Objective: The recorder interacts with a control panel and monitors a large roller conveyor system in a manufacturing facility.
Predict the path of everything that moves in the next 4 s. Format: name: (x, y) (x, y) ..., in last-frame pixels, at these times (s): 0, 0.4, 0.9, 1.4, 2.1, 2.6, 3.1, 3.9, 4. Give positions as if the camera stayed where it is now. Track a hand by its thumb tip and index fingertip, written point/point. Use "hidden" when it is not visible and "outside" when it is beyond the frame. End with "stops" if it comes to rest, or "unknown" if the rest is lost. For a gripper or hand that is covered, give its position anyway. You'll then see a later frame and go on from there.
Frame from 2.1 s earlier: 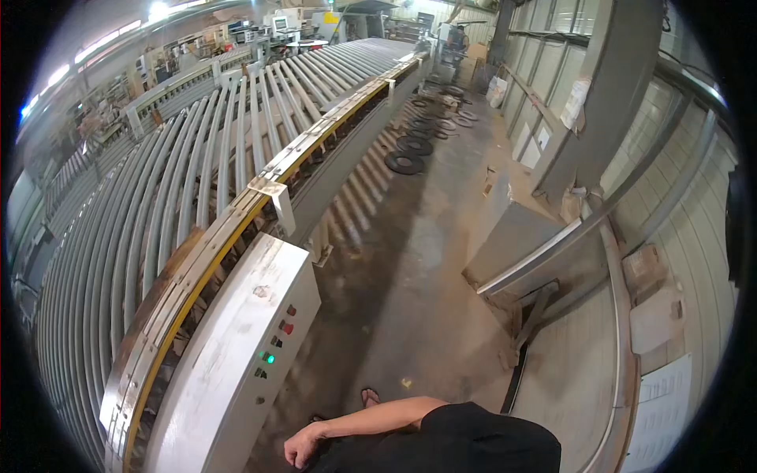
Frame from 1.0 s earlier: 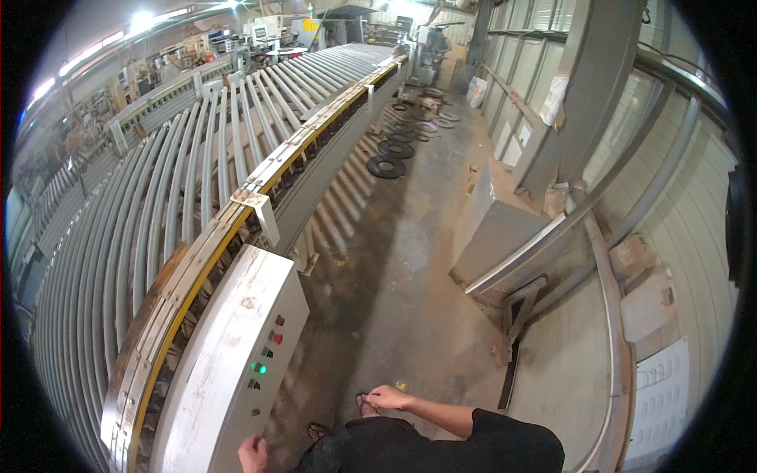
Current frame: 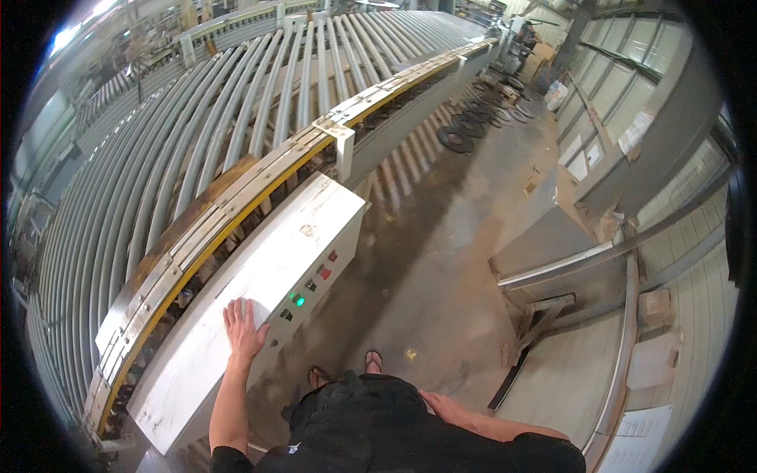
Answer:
right hand: (429, 417)/(422, 393) (419, 402)/(412, 388) (415, 418)/(399, 394) (416, 415)/(400, 394) (415, 411)/(400, 392) (415, 408)/(401, 391) (531, 356)/(613, 211) unknown

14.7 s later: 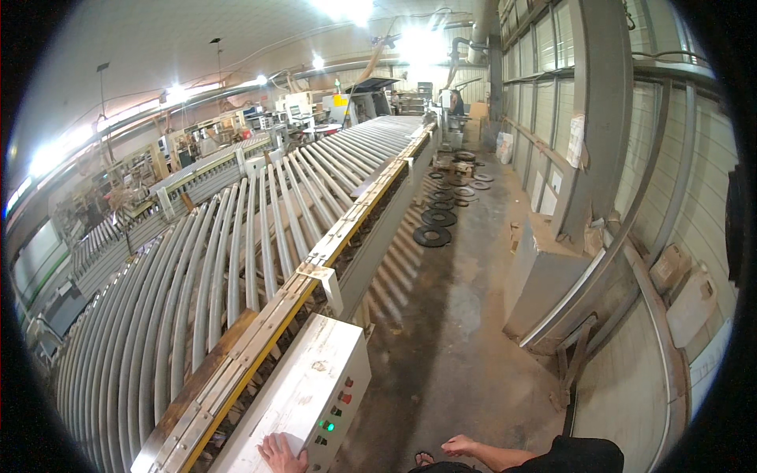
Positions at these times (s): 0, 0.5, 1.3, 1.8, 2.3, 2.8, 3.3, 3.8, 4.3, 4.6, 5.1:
right hand: (441, 448)/(443, 452) (441, 450)/(444, 453) (441, 449)/(442, 453) (440, 451)/(442, 455) (440, 461)/(444, 463) (448, 461)/(447, 465) outside/(463, 464) outside/(454, 469) (490, 469)/(451, 470) (496, 467)/(456, 466) outside/(456, 468)

